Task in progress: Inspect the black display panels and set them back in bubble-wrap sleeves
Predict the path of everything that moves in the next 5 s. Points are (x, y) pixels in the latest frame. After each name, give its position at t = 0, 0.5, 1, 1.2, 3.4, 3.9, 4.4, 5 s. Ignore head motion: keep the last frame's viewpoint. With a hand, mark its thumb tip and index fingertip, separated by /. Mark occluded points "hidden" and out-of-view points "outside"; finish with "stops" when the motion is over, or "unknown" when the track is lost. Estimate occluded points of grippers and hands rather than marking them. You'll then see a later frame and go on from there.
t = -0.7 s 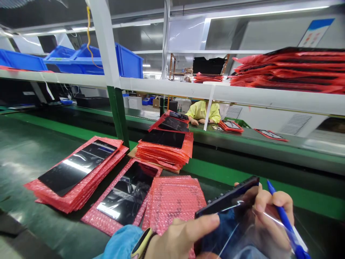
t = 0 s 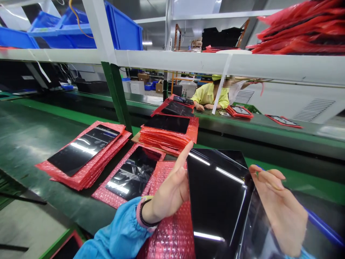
black display panel: hidden (224, 209) (229, 208) (244, 213) (235, 194) (260, 204) (211, 227) (207, 237)
blue pen: (310, 214) (312, 216) (283, 202) (294, 213) outside (332, 247) (236, 193) (231, 240)
red bubble-wrap sleeve: (170, 227) (170, 227) (170, 227) (170, 227) (170, 227) (170, 227) (170, 227) (208, 242)
left hand: (186, 164)/(191, 143) (186, 158)/(191, 141) (201, 180)/(188, 139) (205, 194)/(181, 139) unknown

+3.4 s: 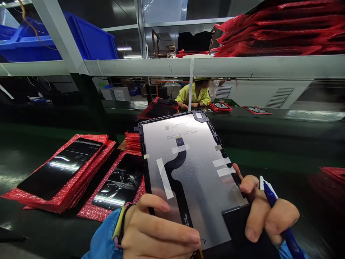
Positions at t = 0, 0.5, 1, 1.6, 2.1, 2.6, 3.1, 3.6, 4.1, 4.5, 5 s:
black display panel: (190, 180) (198, 181) (177, 211) (177, 219) (157, 209) (122, 181) (118, 179) stops
black display panel: hidden hidden hidden hidden (172, 218) (172, 218) (172, 218) (173, 217) (178, 203) (182, 177) (178, 167)
blue pen: (280, 219) (275, 207) (220, 181) (215, 224) (215, 219) (229, 226) (209, 212) (211, 209) (244, 207) (262, 193) (236, 201)
red bubble-wrap sleeve: (149, 222) (149, 222) (149, 222) (177, 224) (155, 217) (121, 187) (113, 185) stops
right hand: (276, 235)/(271, 236) (238, 174)/(242, 164) (206, 173)/(204, 172) (197, 205)/(192, 200) (196, 211)/(190, 201) (207, 203)/(190, 206) (183, 215)/(196, 225) (185, 211)/(199, 222) (211, 191)/(209, 196) (228, 167)/(217, 161) (208, 184)/(217, 157)

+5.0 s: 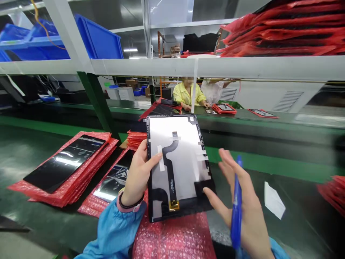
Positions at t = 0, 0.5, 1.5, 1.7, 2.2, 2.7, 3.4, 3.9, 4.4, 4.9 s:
black display panel: (178, 167) (176, 163) (175, 162) (174, 162) (174, 166) (180, 169) (185, 170) (187, 170) (189, 171) (185, 150)
blue pen: (237, 205) (194, 209) (180, 208) (184, 206) (262, 201) (252, 203) (255, 197) (243, 195) (263, 197) (259, 188)
left hand: (166, 151)/(160, 139) (165, 151)/(161, 140) (165, 151)/(163, 140) (164, 150)/(161, 139) (159, 151)/(156, 138) (161, 151)/(157, 136) (167, 152)/(164, 138) (171, 159)/(166, 143) (170, 153)/(167, 138) (170, 162)/(175, 148)
right hand: (208, 186)/(218, 159) (183, 201)/(175, 199) (177, 198)/(173, 200) (186, 198)/(179, 201) (227, 170)/(231, 164) (210, 179)/(203, 179) (215, 173)/(210, 182) (213, 169)/(224, 186) (217, 169)/(219, 188) (229, 158)/(218, 149)

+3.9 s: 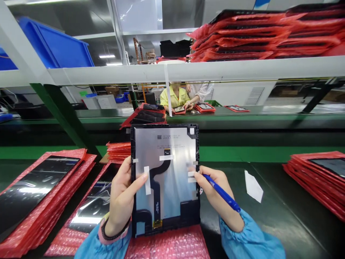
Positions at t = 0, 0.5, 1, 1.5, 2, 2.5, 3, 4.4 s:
black display panel: (165, 178) (166, 180) (162, 157) (175, 173) (180, 165) (184, 164) (156, 154) (156, 169)
blue pen: (221, 192) (237, 190) (233, 182) (223, 177) (215, 187) (230, 189) (210, 210) (223, 222)
left hand: (149, 170)/(142, 152) (148, 163)/(144, 147) (149, 172)/(152, 157) (163, 191)/(178, 184) (162, 194)/(172, 195) (142, 154)/(141, 155) (115, 158)/(116, 155) (110, 159)/(111, 157)
right hand: (193, 171)/(205, 187) (196, 170)/(200, 189) (206, 157)/(197, 150) (202, 174)/(193, 165) (196, 180)/(191, 158) (209, 177)/(200, 160) (180, 205)/(182, 161) (186, 195)/(180, 186)

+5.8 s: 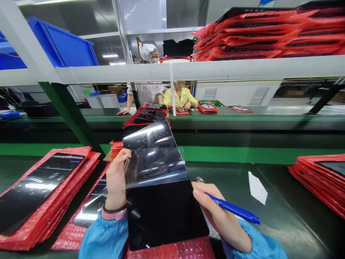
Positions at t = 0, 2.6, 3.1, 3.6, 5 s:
black display panel: (162, 186) (164, 189) (170, 194) (166, 194) (198, 214)
blue pen: (232, 209) (233, 220) (230, 231) (208, 213) (289, 218)
left hand: (127, 155)/(127, 158) (140, 153)/(137, 157) (127, 166)/(137, 170) (124, 171)/(133, 175) unknown
right hand: (193, 191)/(185, 199) (193, 205)/(184, 180) (185, 211)/(183, 179) (182, 212)/(201, 167) (244, 195)/(271, 206)

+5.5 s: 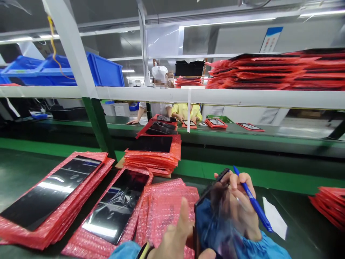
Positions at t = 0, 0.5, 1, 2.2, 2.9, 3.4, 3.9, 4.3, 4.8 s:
black display panel: (218, 223) (217, 225) (213, 225) (218, 237) (205, 236) (178, 240) (172, 242) (170, 246) (172, 248)
blue pen: (253, 199) (255, 200) (253, 193) (239, 185) (229, 188) (204, 204) (186, 214) (187, 216) (198, 212)
red bubble-wrap sleeve: (167, 212) (167, 212) (167, 212) (167, 212) (167, 212) (167, 212) (174, 244) (170, 248) (172, 249)
left hand: outside/(173, 204) (200, 258)/(184, 200) (184, 210)/(182, 170) (176, 177)/(175, 160) (173, 175)/(173, 161) (154, 212)/(148, 210) (149, 219)/(143, 222) (152, 217)/(143, 227) (150, 221)/(148, 209)
right hand: (231, 184)/(240, 183) (231, 185)/(241, 183) (230, 183)/(239, 182) (223, 169)/(221, 170) (210, 182)/(217, 172) (192, 197)/(194, 192) (181, 217)/(180, 194) (181, 218)/(180, 197) (189, 211)/(191, 197)

